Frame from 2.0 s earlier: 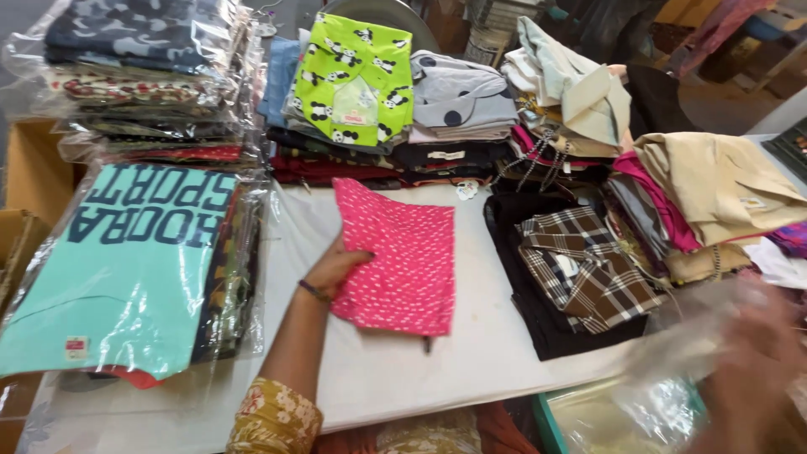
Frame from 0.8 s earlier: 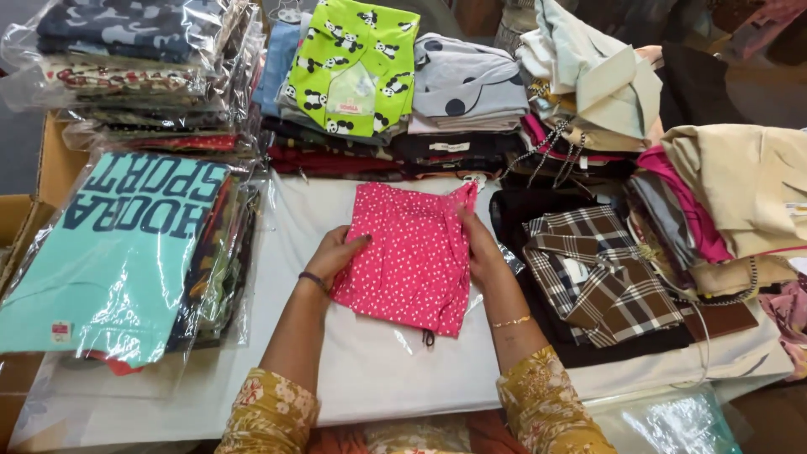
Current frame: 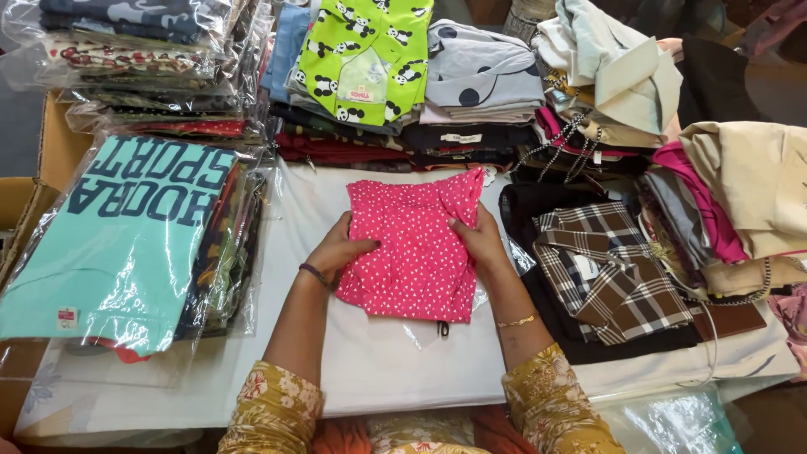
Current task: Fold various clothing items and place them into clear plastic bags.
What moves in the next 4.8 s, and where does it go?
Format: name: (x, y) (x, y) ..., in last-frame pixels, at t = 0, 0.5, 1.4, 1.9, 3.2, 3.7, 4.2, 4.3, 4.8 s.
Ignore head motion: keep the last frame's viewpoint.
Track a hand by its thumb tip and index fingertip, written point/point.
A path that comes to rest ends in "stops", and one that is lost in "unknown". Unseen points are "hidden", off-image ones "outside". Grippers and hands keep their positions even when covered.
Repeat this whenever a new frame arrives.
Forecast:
pink polka-dot garment: (411, 247) (414, 245) (516, 209) (556, 216) (486, 228) (490, 249) (461, 331) (468, 335) (483, 350)
clear plastic bag: (429, 281) (429, 281) (417, 258) (394, 254) (345, 270) (354, 244) (354, 259) (355, 255) (337, 245)
left hand: (375, 239)/(372, 219) (376, 247)/(364, 202) (412, 285)/(408, 252) (339, 215)/(337, 224) (398, 272)/(376, 257) (380, 259)/(388, 239) (392, 297)/(393, 279) (388, 284)/(393, 274) (337, 252)/(334, 240)
right hand: (449, 220)/(458, 195) (453, 221)/(453, 206) (541, 194)/(535, 185) (586, 203)/(559, 195) (500, 203)/(488, 197) (514, 218)/(504, 203) (469, 347)/(454, 327) (480, 355)/(469, 335) (499, 370)/(482, 350)

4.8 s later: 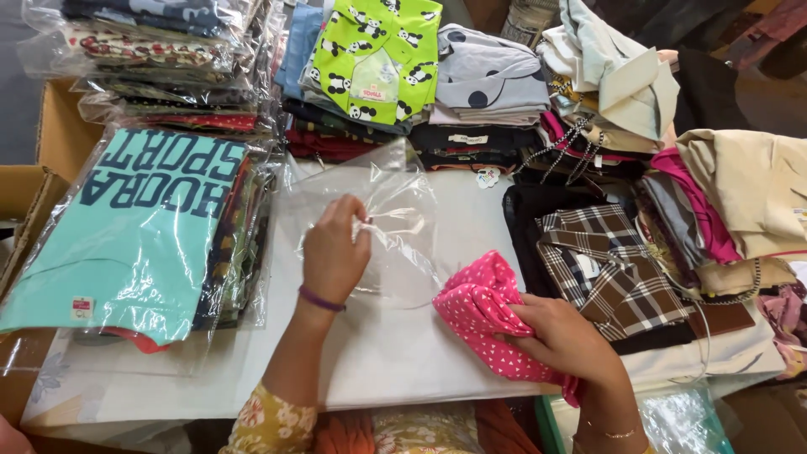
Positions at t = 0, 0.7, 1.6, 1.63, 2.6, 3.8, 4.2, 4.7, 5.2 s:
pink polka-dot garment: (502, 323) (501, 333) (446, 297) (441, 298) (478, 249) (456, 256) (453, 259) (445, 258) (448, 263)
clear plastic bag: (366, 224) (387, 224) (404, 195) (414, 194) (473, 229) (436, 244) (433, 248) (437, 252) (437, 255)
left hand: (367, 230)/(365, 218) (429, 251)/(428, 243) (504, 274)/(517, 257) (511, 283)/(521, 268) (349, 196)/(382, 183) (339, 233)/(343, 208) (350, 220)/(347, 209) (339, 227)/(342, 214) (342, 227)/(344, 216)
right hand: (517, 341)/(501, 324) (503, 343)/(492, 328) (467, 278)/(463, 253) (458, 283)/(456, 257) (482, 258)/(482, 239) (454, 245)/(447, 234) (439, 256)/(430, 239) (443, 243)/(440, 217) (439, 282)/(434, 259)

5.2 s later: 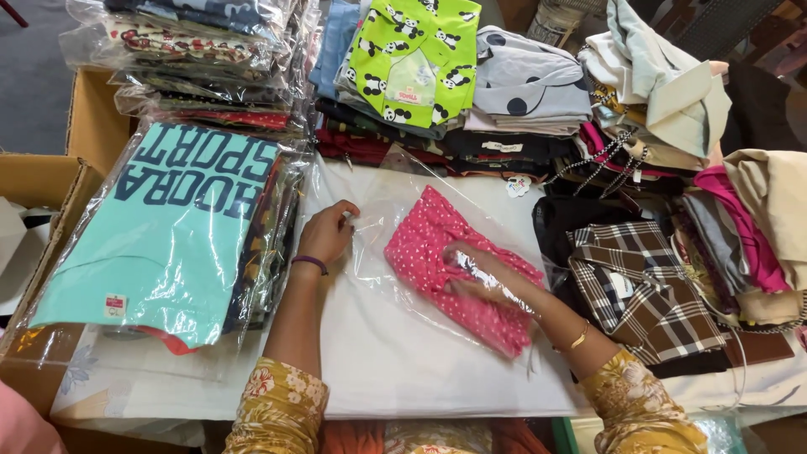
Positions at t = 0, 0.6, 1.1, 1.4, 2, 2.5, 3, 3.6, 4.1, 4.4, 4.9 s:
left hand: (351, 225)/(354, 214) (352, 225)/(357, 215) (350, 224)/(359, 213) (346, 226)/(356, 208) (342, 229)/(354, 207) (340, 219)/(349, 198) (333, 216)/(335, 202) (333, 216)/(336, 202) (332, 215)/(336, 200) (329, 211)/(330, 200) (368, 212)/(362, 185)
right hand: (449, 287)/(444, 262) (455, 248)/(445, 219) (425, 286)/(407, 271) (431, 276)/(417, 245) (414, 299)/(408, 263) (427, 261)/(412, 247) (405, 276)/(390, 261) (407, 264)/(396, 249) (396, 279)/(389, 253) (391, 292)/(367, 273) (399, 285)/(394, 234)

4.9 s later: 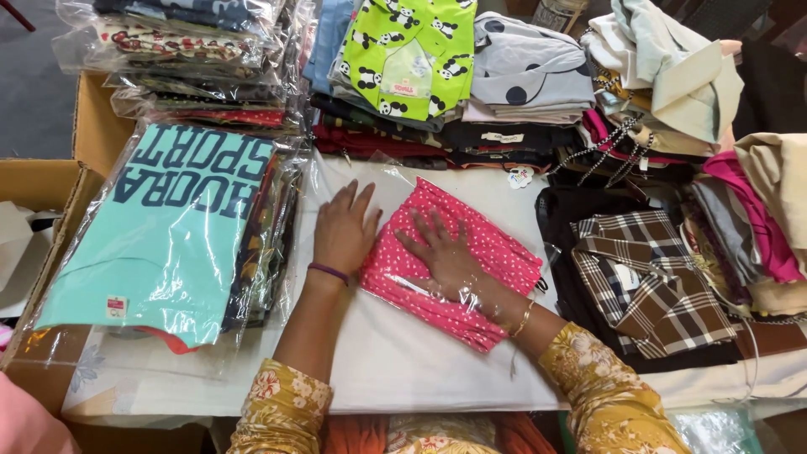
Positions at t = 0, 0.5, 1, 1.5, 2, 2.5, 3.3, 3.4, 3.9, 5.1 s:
pink polka-dot garment: (451, 262) (450, 261) (447, 260) (430, 251) (413, 241) (423, 231) (428, 226) (423, 226) (413, 230) (422, 261)
clear plastic bag: (441, 260) (440, 260) (437, 261) (436, 254) (430, 250) (437, 244) (444, 249) (441, 249) (433, 255) (432, 292)
left hand: (371, 212)/(365, 185) (315, 256)/(324, 235) (344, 234)/(338, 218) (339, 206)/(337, 186) (343, 199)/(340, 190) (354, 203)/(340, 183) (392, 238)/(367, 190) (391, 238)/(369, 191) (404, 262)/(387, 205) (365, 220)/(359, 180)
right hand: (404, 286)/(399, 234) (392, 297)/(373, 269) (391, 299)/(375, 273) (388, 258)/(379, 213) (362, 252)/(352, 211) (369, 223)/(376, 174) (422, 305)/(408, 263) (416, 300)/(400, 258) (493, 317)/(500, 274) (531, 307)/(525, 279)

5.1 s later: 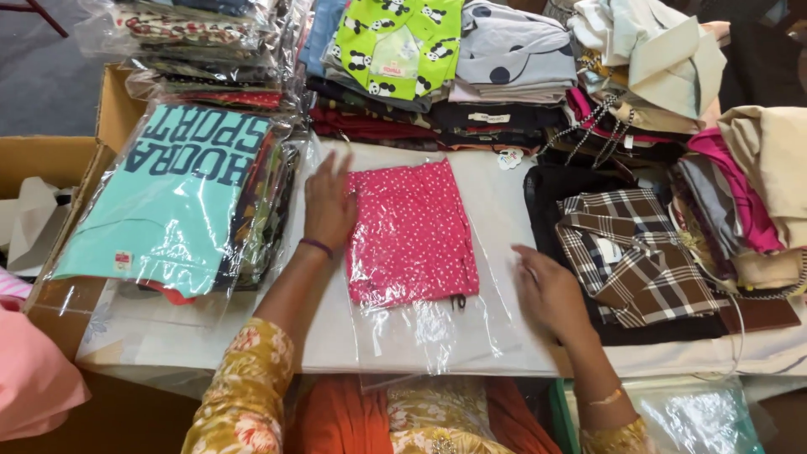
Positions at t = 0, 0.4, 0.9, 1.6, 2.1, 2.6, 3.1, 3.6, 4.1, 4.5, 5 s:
clear plastic bag: (419, 262) (415, 261) (413, 259) (413, 208) (415, 268) (416, 241) (408, 241) (412, 229) (406, 241) (410, 247) (410, 247)
left hand: (356, 194)/(349, 155) (408, 250)/(413, 212) (360, 328)/(381, 305) (311, 131)/(334, 128) (356, 334)/(372, 318) (353, 284)/(353, 263) (337, 279)/(342, 262) (324, 240)/(325, 229) (355, 175)/(338, 158) (402, 184)/(390, 156) (415, 208)/(405, 173)
right hand: (511, 275)/(506, 249) (456, 251)/(449, 226) (490, 291)/(486, 279) (541, 148)/(530, 147) (489, 329)/(479, 322) (484, 291)/(497, 271) (484, 306)/(474, 285) (516, 211)/(529, 190) (457, 190)/(463, 170) (426, 195)/(440, 163) (413, 208)/(424, 180)

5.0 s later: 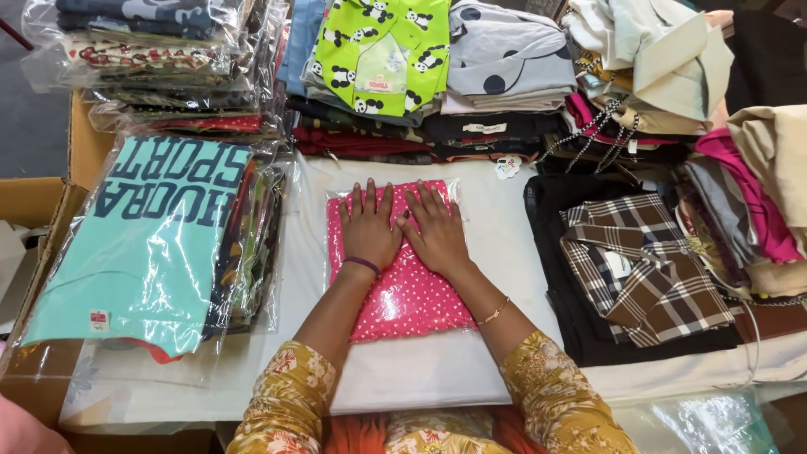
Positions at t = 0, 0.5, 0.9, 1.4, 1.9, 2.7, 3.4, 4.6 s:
pink polka-dot garment: (401, 261) (401, 261) (401, 261) (401, 261) (401, 259) (394, 268) (389, 254) (160, 216)
clear plastic bag: (401, 261) (401, 261) (401, 261) (401, 261) (401, 259) (394, 268) (389, 254) (163, 215)
left hand: (401, 218)/(388, 183) (400, 218)/(387, 182) (400, 218)/(387, 183) (400, 217)/(387, 183) (339, 197)/(323, 184) (335, 189)/(332, 178) (350, 196)/(345, 179) (358, 195)/(362, 187)
right hand: (399, 221)/(409, 189) (398, 222)/(407, 190) (398, 222)/(407, 189) (398, 221)/(407, 189) (448, 195)/(459, 184) (444, 208)/(441, 209) (438, 216)/(434, 204) (247, 155)/(254, 175)

